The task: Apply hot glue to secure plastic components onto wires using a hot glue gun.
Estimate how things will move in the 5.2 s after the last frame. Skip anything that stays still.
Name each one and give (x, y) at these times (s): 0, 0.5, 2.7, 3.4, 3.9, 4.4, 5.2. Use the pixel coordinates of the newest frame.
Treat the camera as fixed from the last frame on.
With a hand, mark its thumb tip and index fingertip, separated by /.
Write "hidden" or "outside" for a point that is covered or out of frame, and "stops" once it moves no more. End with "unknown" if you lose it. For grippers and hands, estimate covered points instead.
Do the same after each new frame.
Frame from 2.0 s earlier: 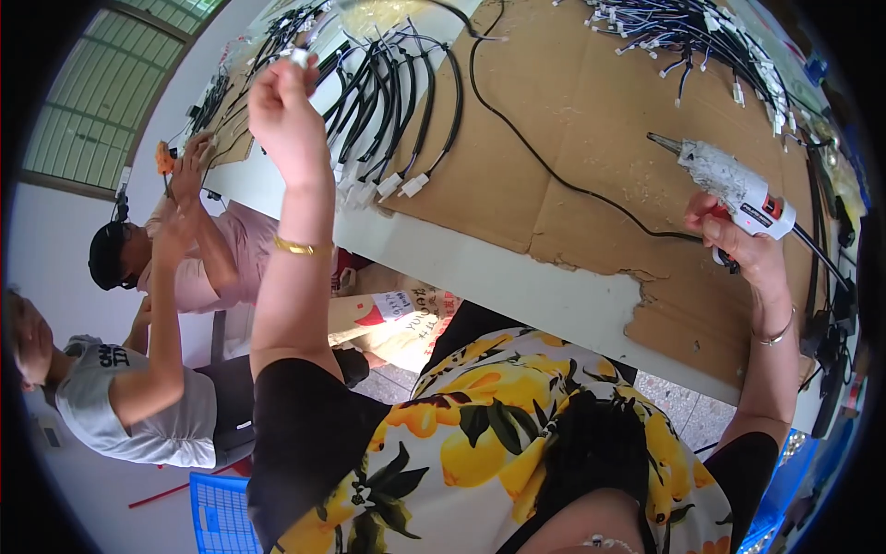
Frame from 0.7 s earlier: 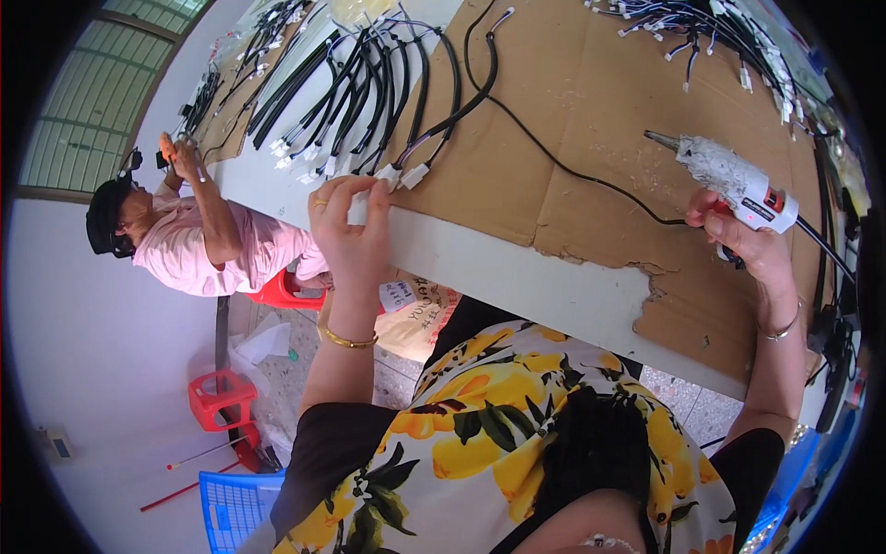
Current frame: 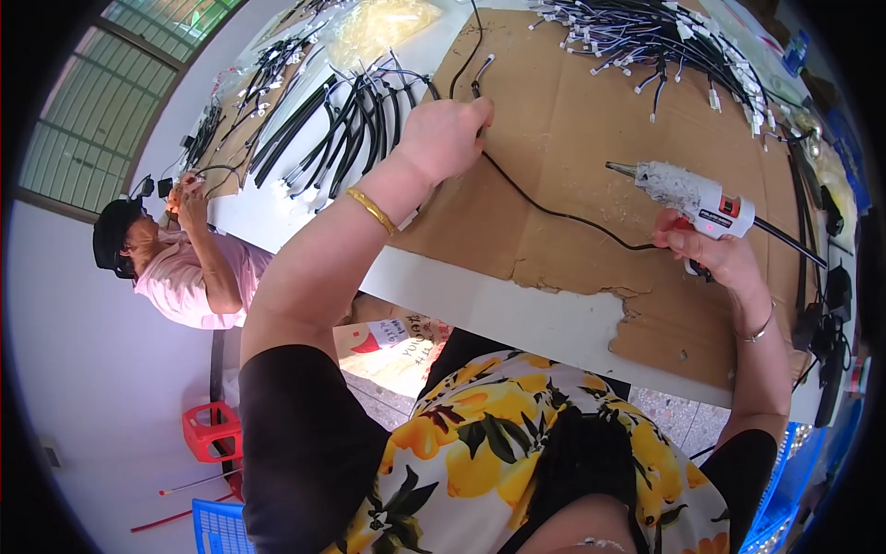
white hot glue gun: (692, 198) (691, 195) (716, 160) (726, 156) (803, 204) (800, 251) (812, 248)
black-sleeved wire with white connector: (479, 100) (417, 88) (405, 137) stops
black-sleeved wire with white connector: hidden hidden hidden hidden (786, 87) (773, 133) (779, 59)
left hand: (476, 136)/(475, 120) (419, 89)/(413, 73) unknown
right hand: (670, 241)/(668, 222) (669, 235)/(668, 217) (705, 185)/(687, 181) (708, 176)/(688, 171) (780, 203)/(765, 184) (787, 251)/(769, 230) (793, 245)/(779, 229)

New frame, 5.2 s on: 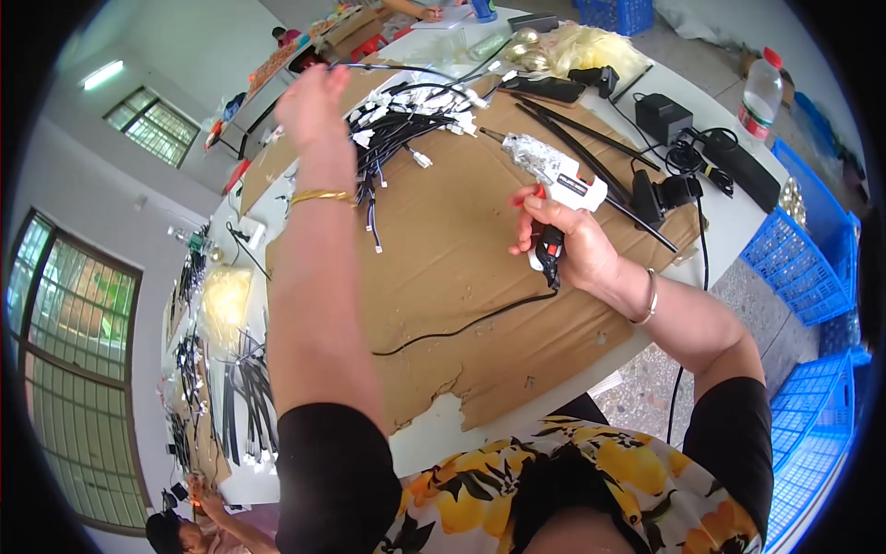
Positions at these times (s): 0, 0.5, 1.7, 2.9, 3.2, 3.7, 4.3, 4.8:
white hot glue gun: (554, 169) (547, 168) (516, 180) (336, 204) (349, 193) (409, 238) (412, 278) (413, 272)
black-sleeved wire with white connector: (408, 69) (284, 238) (364, 248) (333, 248) (347, 250) (346, 256) (366, 256) (366, 251)
left hand: (318, 68)/(316, 71) (158, 139)/(166, 135) (357, 295)/(366, 299) (376, 320)/(378, 289) (383, 313)/(384, 287) (379, 318)/(375, 288) (407, 337)/(405, 304) (419, 340)/(408, 303)
right hand: (530, 199)/(513, 202) (527, 194)/(512, 200) (502, 215)/(487, 215) (342, 256)/(327, 254) (350, 240)/(340, 238) (401, 280)/(394, 266) (407, 308)/(402, 289) (416, 304)/(410, 290)

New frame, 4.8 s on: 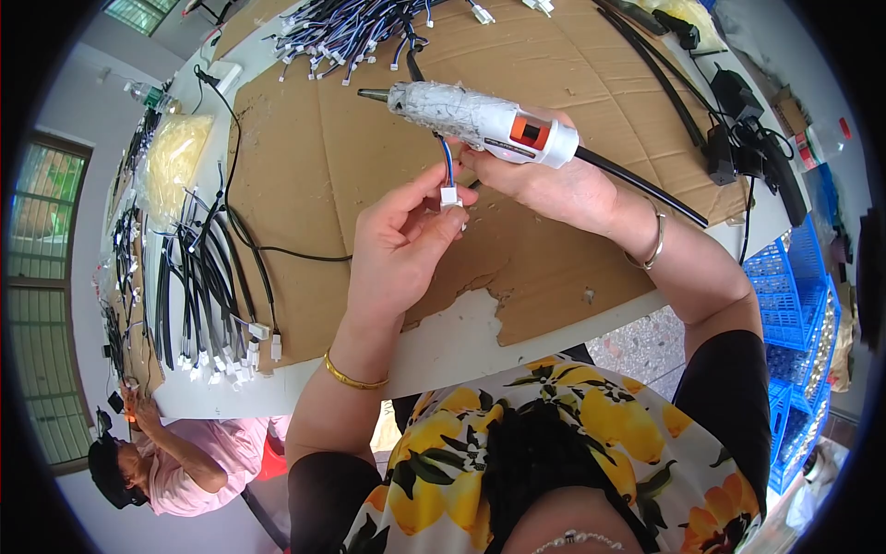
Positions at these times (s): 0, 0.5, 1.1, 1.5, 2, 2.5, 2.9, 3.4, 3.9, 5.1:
white hot glue gun: (482, 122) (478, 130) (481, 134) (480, 134) (486, 132) (483, 135) (467, 192) (454, 198) (483, 128) (463, 150)
black-sleeved wire with white connector: (419, 78) (419, 82) (422, 84) (427, 85) (421, 84) (419, 82) (427, 100) (429, 100) (418, 80) (423, 97)
left hand: (459, 215)/(454, 163) (461, 217)/(455, 163) (461, 219)/(455, 164) (461, 219)/(457, 164) (460, 222)/(457, 166) (459, 211)/(454, 156) (457, 217)/(466, 200) (458, 214)/(464, 204) (455, 210)/(456, 160) (448, 212)/(460, 174)
right hand: (474, 164)/(467, 145) (470, 166)/(464, 143) (471, 165)/(473, 145) (475, 163)/(468, 139) (474, 163)/(472, 143) (484, 162)/(471, 136) (476, 188)/(464, 160) (469, 193)/(457, 160) (482, 161)/(467, 130) (469, 164)/(475, 128)

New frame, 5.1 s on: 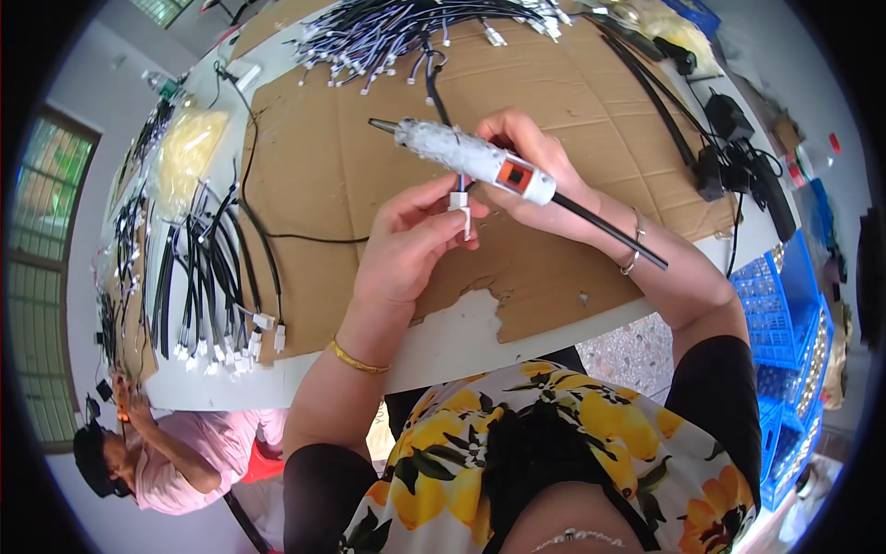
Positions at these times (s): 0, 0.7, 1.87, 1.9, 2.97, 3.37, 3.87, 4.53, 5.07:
white hot glue gun: (475, 159) (466, 176) (475, 153) (473, 155) (483, 138) (477, 147) (491, 143) (500, 143) (502, 142)
black-sleeved wire with white connector: (442, 109) (445, 122) (430, 108) (427, 105) (402, 128) (412, 105) (410, 104) (398, 113) (394, 116)
left hand: (458, 215)/(470, 182) (453, 212)/(466, 187) (451, 195)/(460, 190) (450, 193)/(458, 192) (417, 174)/(422, 177) (403, 180)/(409, 181) (412, 174)/(417, 177) (402, 170)/(410, 177) (405, 170)/(410, 173)

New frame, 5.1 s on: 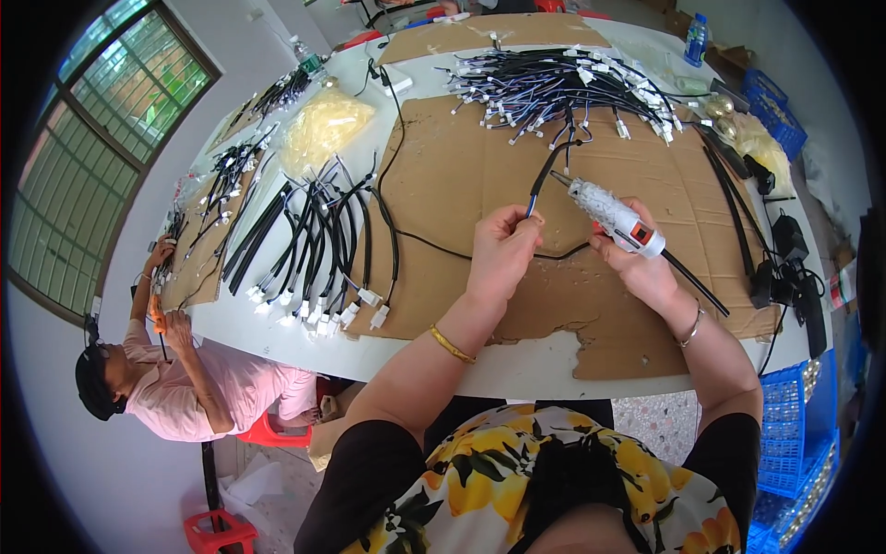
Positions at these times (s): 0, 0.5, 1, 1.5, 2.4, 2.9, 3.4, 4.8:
white hot glue gun: (616, 219) (617, 218) (630, 211) (637, 204) (640, 201) (643, 197) (651, 189) (629, 213)
black-sleeved wire with white connector: (543, 172) (542, 172) (537, 172) (539, 169) (541, 173) (527, 170) (532, 168) (505, 230)
left hand: (538, 216)/(541, 221) (535, 217)/(541, 219) (541, 208)/(543, 212) (542, 205)/(547, 212) (543, 207)/(548, 212) (531, 201)/(536, 206) (535, 194)/(540, 199) (509, 262)/(514, 255)
right hand: (595, 243)/(605, 212) (596, 243)/(605, 211) (607, 234)/(615, 204) (612, 230)/(615, 208) (616, 223)/(615, 212) (616, 222)/(617, 209) (621, 206)/(619, 190) (606, 229)/(608, 222)

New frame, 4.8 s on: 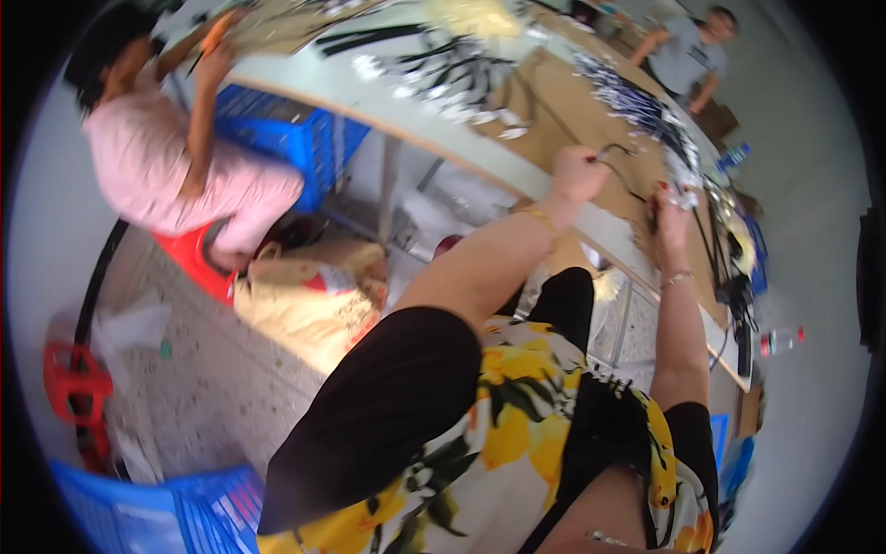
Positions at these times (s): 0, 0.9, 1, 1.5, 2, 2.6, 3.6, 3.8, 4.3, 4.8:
white hot glue gun: (678, 184) (675, 170) (667, 170) (632, 187) (634, 187) (629, 191) (637, 187) stops
black-sleeved wire with white connector: (612, 147) (644, 115) (642, 116) (635, 121) (636, 125) (642, 128) (661, 154) stops
left hand: (602, 166)/(604, 166) (626, 128)/(625, 129) (623, 128)/(623, 129) (618, 135)/(619, 136) (619, 138)/(621, 138) (626, 141)/(626, 142) (647, 171)/(646, 172) (648, 174)/(647, 174) (643, 183)/(641, 181) (643, 188)/(640, 187)
right hand: (659, 187)/(659, 186) (666, 178)/(664, 180) (663, 181)/(665, 180) (644, 196)/(650, 179) (645, 198)/(654, 177) (641, 206)/(652, 176) (657, 187)/(662, 179) (656, 187)/(661, 181) (657, 195)/(662, 182) (657, 196)/(659, 185)

